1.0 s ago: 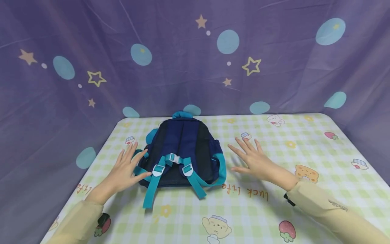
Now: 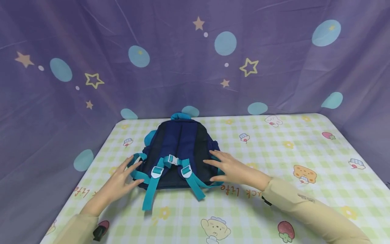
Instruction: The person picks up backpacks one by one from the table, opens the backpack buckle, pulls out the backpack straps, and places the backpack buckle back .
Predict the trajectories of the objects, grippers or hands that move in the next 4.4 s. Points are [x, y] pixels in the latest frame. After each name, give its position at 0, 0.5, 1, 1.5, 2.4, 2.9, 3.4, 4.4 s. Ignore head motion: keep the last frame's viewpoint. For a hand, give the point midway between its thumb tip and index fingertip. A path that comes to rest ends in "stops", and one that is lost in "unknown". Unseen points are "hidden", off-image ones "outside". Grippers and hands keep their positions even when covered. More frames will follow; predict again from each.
navy backpack with teal straps: [179, 154] [179, 154] [180, 153] [190, 153] [206, 153] [213, 154] [220, 154] [223, 154]
left hand: [138, 171] [140, 172] [143, 172] [152, 171] [170, 172] [177, 172] [186, 172] [186, 168]
right hand: [203, 171] [203, 176] [205, 176] [214, 176] [233, 177] [241, 179] [250, 179] [252, 175]

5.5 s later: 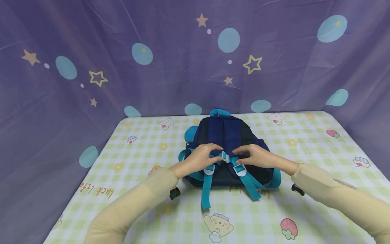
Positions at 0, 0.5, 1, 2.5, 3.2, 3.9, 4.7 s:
left hand: [219, 154] [220, 155] [218, 157] [220, 161] [215, 162] [212, 157] [210, 154]
right hand: [230, 158] [224, 158] [223, 160] [226, 162] [231, 161] [240, 160] [234, 163]

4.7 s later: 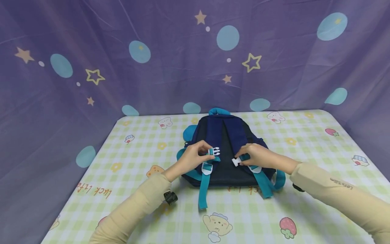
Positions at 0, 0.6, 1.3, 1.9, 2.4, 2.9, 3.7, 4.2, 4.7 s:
right hand: [233, 162] [229, 155] [221, 156] stops

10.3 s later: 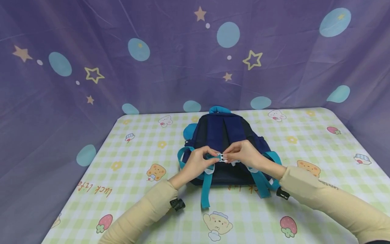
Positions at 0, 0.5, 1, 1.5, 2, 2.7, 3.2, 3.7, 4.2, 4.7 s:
left hand: [214, 158] [215, 161] [217, 164] [216, 163] [210, 160] [213, 165] [215, 161] [220, 155] [223, 158] [221, 163]
right hand: [220, 156] [221, 156] [222, 155] [222, 156] [228, 153] [228, 156] [229, 158] [230, 160] [231, 162] [230, 164]

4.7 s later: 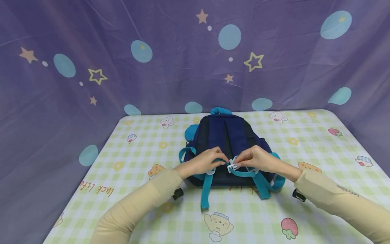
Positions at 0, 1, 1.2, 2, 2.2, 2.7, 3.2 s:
left hand: [222, 164] [215, 162] [214, 160] [206, 154] [206, 154] [208, 155] [212, 157]

